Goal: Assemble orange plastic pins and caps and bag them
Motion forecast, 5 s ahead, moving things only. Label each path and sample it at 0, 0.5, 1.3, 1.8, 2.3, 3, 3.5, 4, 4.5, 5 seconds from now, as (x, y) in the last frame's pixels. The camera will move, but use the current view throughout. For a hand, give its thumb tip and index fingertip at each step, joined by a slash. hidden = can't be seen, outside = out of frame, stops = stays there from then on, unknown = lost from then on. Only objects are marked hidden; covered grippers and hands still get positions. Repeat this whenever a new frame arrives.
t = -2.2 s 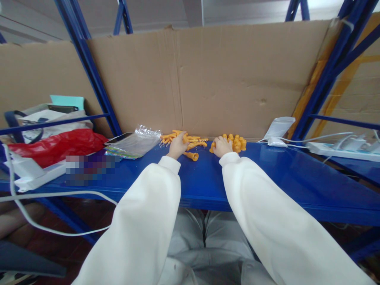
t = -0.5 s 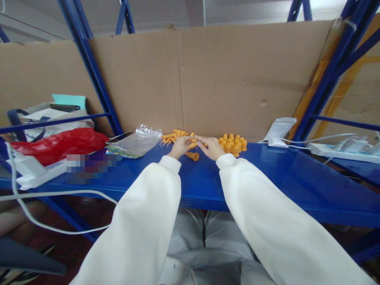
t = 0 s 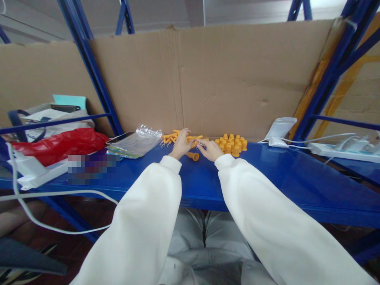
orange flared plastic cap: (193, 156) (193, 156) (193, 156) (192, 156) (193, 156) (196, 154) (199, 150) (203, 137) stops
orange T-handled corkscrew pin: hidden hidden hidden (183, 151) (183, 152) (185, 154) (186, 157) (191, 138) stops
orange T-handled corkscrew pin: (194, 139) (210, 134) (200, 140) (200, 140) (200, 140) (200, 140) hidden hidden hidden hidden
left hand: (191, 140)/(193, 132) (201, 143)/(200, 146) (186, 141)/(188, 143) (181, 144)/(181, 145) (180, 146)/(183, 144) (182, 146)/(185, 145) (186, 144)/(189, 138) (192, 142)/(194, 134) (189, 141)/(191, 135) (188, 143)/(189, 137)
right hand: (197, 145)/(193, 140) (202, 149)/(199, 137) (198, 152)/(193, 148) (194, 159)/(193, 154) (193, 160)/(192, 153) (197, 158)/(195, 154) (202, 152)/(197, 148) (208, 141)/(203, 133) (204, 134)/(204, 139) (208, 143)/(201, 137)

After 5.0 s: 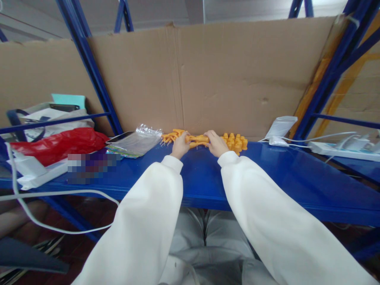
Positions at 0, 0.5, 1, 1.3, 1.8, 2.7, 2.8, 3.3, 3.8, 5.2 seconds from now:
orange flared plastic cap: (202, 139) (202, 140) (203, 140) (202, 138) (201, 138) (208, 138) (208, 139) (205, 142) (207, 146) hidden
orange T-handled corkscrew pin: (189, 139) (189, 139) (190, 138) (190, 139) (189, 139) (183, 139) (183, 140) (188, 137) (196, 134) (193, 140)
left hand: (188, 142)/(190, 137) (189, 142)/(190, 136) (189, 142)/(189, 135) (189, 143)/(189, 136) (188, 142)/(189, 136) (183, 144)/(184, 138) (183, 144)/(184, 138) (190, 142)/(188, 136) (198, 140)/(194, 137) (191, 141)/(194, 135)
right hand: (208, 143)/(201, 136) (202, 141)/(203, 136) (206, 143)/(202, 138) (206, 141)/(202, 136) (204, 142)/(200, 136) (214, 141)/(208, 135) (213, 142)/(208, 135) (206, 145)/(206, 140) (204, 151)/(203, 149) (197, 141)/(193, 145)

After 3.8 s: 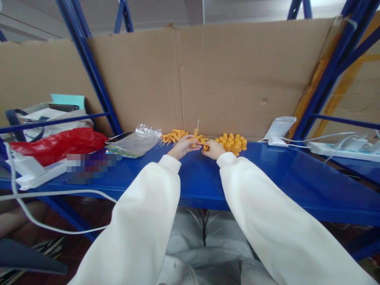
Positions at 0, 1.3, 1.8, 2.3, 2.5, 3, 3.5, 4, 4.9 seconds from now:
orange flared plastic cap: (192, 145) (192, 145) (192, 145) (192, 145) (192, 145) (192, 145) (192, 145) (193, 146) (201, 136)
orange T-handled corkscrew pin: (203, 143) (203, 143) (203, 143) (203, 143) (203, 143) (203, 143) (203, 143) (204, 144) (214, 123)
left hand: (198, 141)/(194, 137) (190, 141)/(193, 135) (200, 140)/(197, 143) (204, 145)/(200, 149) (203, 143)/(199, 147) (182, 140)/(181, 142) unknown
right hand: (203, 151)/(203, 149) (197, 141)/(193, 145) (199, 133)/(193, 140) (201, 136)/(197, 142) (203, 135)/(198, 141) (212, 141)/(212, 143) (211, 149)/(209, 142) (211, 151)/(208, 142) (203, 135)/(201, 129)

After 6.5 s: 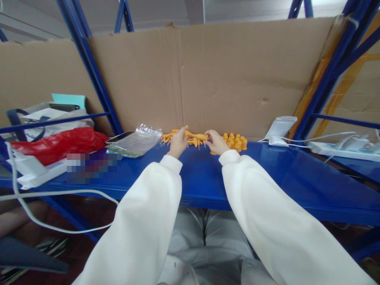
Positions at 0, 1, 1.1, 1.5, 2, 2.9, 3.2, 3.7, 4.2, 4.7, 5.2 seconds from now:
orange flared plastic cap: (202, 137) (203, 138) (207, 140) (205, 147) stops
orange T-handled corkscrew pin: (188, 133) (181, 133) (179, 135) (179, 141) (189, 146) hidden hidden hidden hidden hidden hidden
orange T-handled corkscrew pin: hidden hidden hidden hidden hidden hidden hidden (192, 146) (193, 149) (194, 150) (196, 153)
left hand: (186, 137)/(189, 129) (178, 136)/(181, 130) (176, 137)/(178, 132) (176, 144)/(181, 141) (185, 145)/(189, 145) (185, 146)/(189, 138) (187, 152)/(197, 146) (188, 148)/(194, 149) (194, 140)/(193, 138) (194, 145)/(193, 142) (196, 150)/(192, 153)
right hand: (204, 140)/(202, 136) (206, 143)/(204, 136) (210, 143)/(206, 136) (205, 151)/(203, 145) (205, 153)/(203, 147) (212, 143)/(207, 137) (209, 145)/(204, 145) (209, 146)/(203, 145) (205, 148)/(204, 143) (203, 153)/(203, 145) (202, 154)/(205, 153)

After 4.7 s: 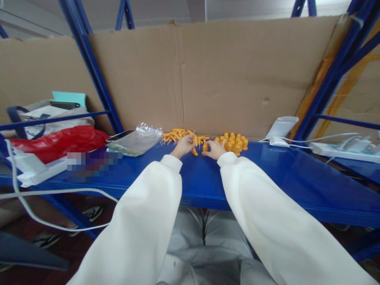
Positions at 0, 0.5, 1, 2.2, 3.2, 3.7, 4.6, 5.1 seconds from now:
orange flared plastic cap: (205, 147) (204, 148) (204, 148) (226, 125) (230, 130) (230, 129) (211, 136) (208, 137)
orange T-handled corkscrew pin: (194, 150) (197, 152) (197, 152) (180, 136) (180, 132) (180, 131) (188, 138) (192, 138)
left hand: (195, 144)/(193, 141) (196, 150)/(192, 152) (196, 150)/(193, 153) (180, 134)/(182, 132) (182, 136)/(178, 132) (182, 137)/(179, 130) (183, 145)/(186, 135) (190, 143)/(194, 135)
right hand: (203, 153)/(203, 145) (202, 154)/(205, 152) (202, 154)/(205, 152) (222, 125)/(224, 126) (232, 123)/(234, 126) (229, 127)/(234, 127) (211, 139)/(214, 134) (207, 141)/(211, 135)

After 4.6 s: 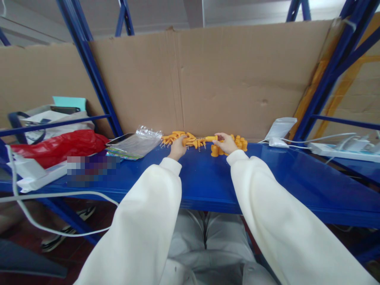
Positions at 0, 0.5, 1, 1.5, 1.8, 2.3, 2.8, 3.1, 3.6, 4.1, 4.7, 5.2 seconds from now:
orange flared plastic cap: (212, 139) (208, 139) (206, 139) (209, 139) (208, 138) (208, 139) (208, 138) (208, 138) (208, 138) (208, 138) (208, 138) (202, 154)
orange T-handled corkscrew pin: (188, 140) (192, 141) (192, 139) (193, 139) (193, 139) (193, 139) (193, 139) (193, 139) (193, 139) (193, 139) (194, 139) (196, 145)
left hand: (184, 148)/(187, 137) (191, 145)/(195, 137) (192, 143)/(194, 136) (192, 142)/(195, 135) (192, 142)/(195, 135) (192, 142)/(195, 135) (193, 142)/(195, 135) (192, 142)/(195, 135) (193, 142)/(195, 135) (193, 141)/(196, 135) (194, 141)/(197, 135) (191, 145)/(200, 144)
right hand: (211, 141)/(214, 136) (208, 143)/(211, 137) (206, 138)/(211, 136) (209, 132)/(213, 138) (208, 135)/(213, 140) (209, 134)/(214, 137) (209, 131)/(215, 142) (207, 133)/(213, 138) (208, 133)/(213, 138) (208, 132)/(214, 140) (207, 131)/(214, 140) (215, 139)/(215, 141)

